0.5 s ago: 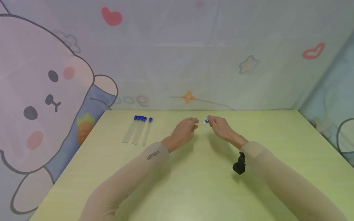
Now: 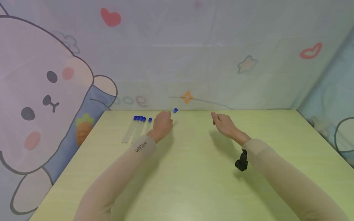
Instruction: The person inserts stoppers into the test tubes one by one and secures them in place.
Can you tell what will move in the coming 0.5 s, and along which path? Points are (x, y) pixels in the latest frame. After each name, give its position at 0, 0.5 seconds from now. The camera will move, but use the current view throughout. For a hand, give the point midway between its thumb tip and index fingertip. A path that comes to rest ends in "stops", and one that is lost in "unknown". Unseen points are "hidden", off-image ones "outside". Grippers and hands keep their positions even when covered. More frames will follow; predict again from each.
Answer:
left hand: (170, 120) (156, 123)

